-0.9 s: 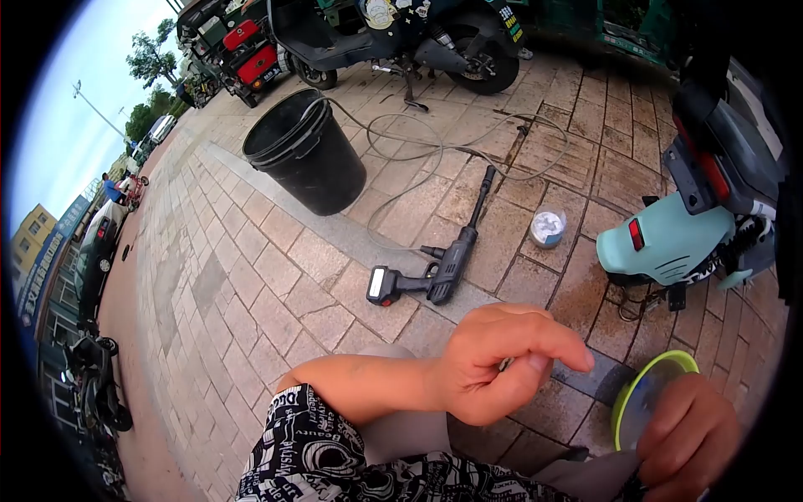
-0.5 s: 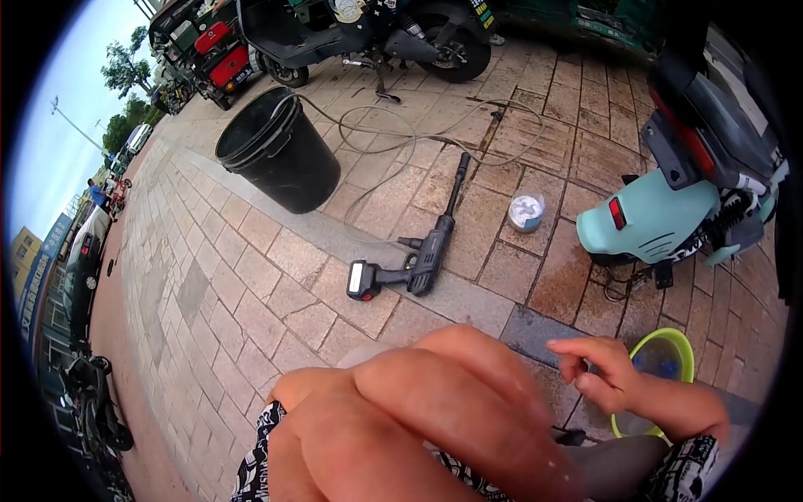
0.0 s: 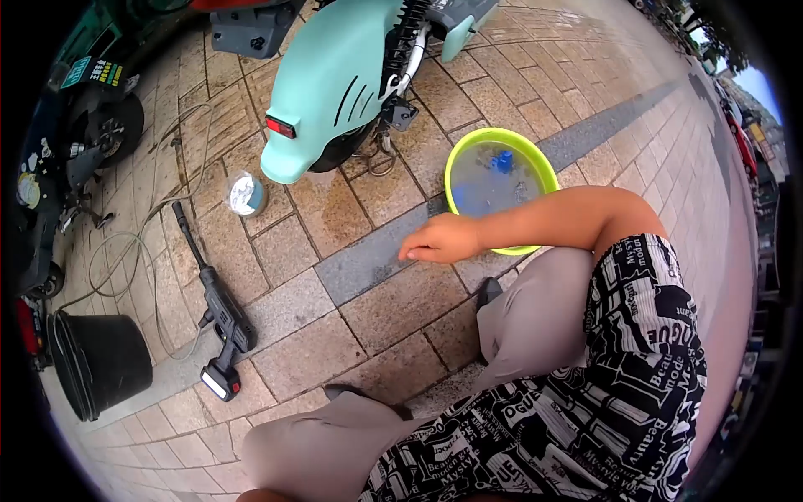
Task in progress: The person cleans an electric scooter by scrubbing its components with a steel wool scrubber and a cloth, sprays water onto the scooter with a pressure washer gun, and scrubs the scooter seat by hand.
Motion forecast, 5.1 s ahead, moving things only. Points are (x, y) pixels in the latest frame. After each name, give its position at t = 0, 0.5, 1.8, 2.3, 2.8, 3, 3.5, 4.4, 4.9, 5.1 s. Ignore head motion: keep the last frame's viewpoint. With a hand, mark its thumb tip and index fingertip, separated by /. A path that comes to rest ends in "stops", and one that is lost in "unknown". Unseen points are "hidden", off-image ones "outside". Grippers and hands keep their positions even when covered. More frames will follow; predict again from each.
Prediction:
small blue tub with white contents: (246, 195) (246, 195) (246, 195) (245, 194) (248, 200) (253, 212) (274, 239) (329, 256) stops
steel wool scrubber: hidden hidden hidden (543, 191) (545, 182) (527, 184) (515, 193) (516, 208) (506, 192) (504, 186)
left hand: outside outside (266, 227)/(265, 228) (233, 196)/(248, 208) (242, 217)/(248, 216) (245, 229)/(251, 229) (262, 256)/(268, 256) (307, 273)/(315, 273) (309, 260)/(292, 271) (237, 183)/(219, 180)
right hand: (413, 254)/(404, 254) (466, 190)/(463, 190) (516, 202)/(518, 175) (527, 178)/(537, 174) (535, 160)/(535, 157) (509, 164)/(509, 160) (486, 166)/(492, 174) (496, 179)/(500, 189) (496, 173)/(497, 180) (501, 167)/(499, 164)

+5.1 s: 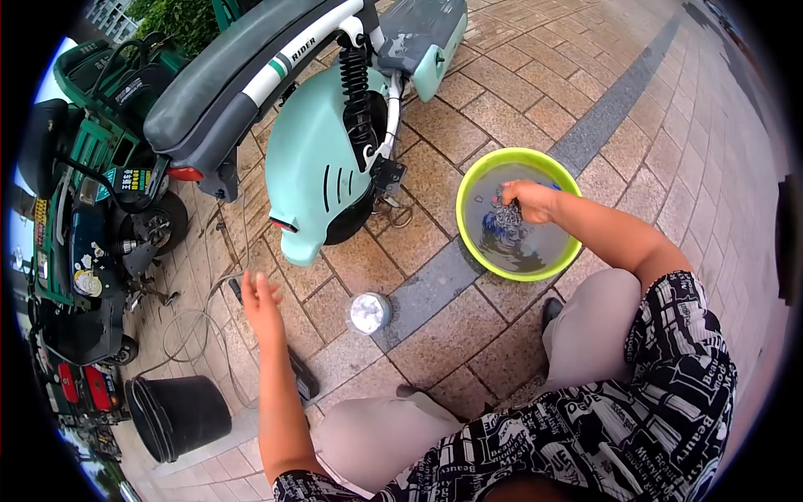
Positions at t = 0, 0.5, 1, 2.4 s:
steel wool scrubber: (508, 217) (445, 166) hidden hidden
left hand: (259, 279)/(249, 274) (106, 150)/(109, 163) (105, 169)/(104, 180) (117, 181)/(106, 178)
right hand: (500, 199)/(498, 196) (427, 150)/(418, 133) unknown

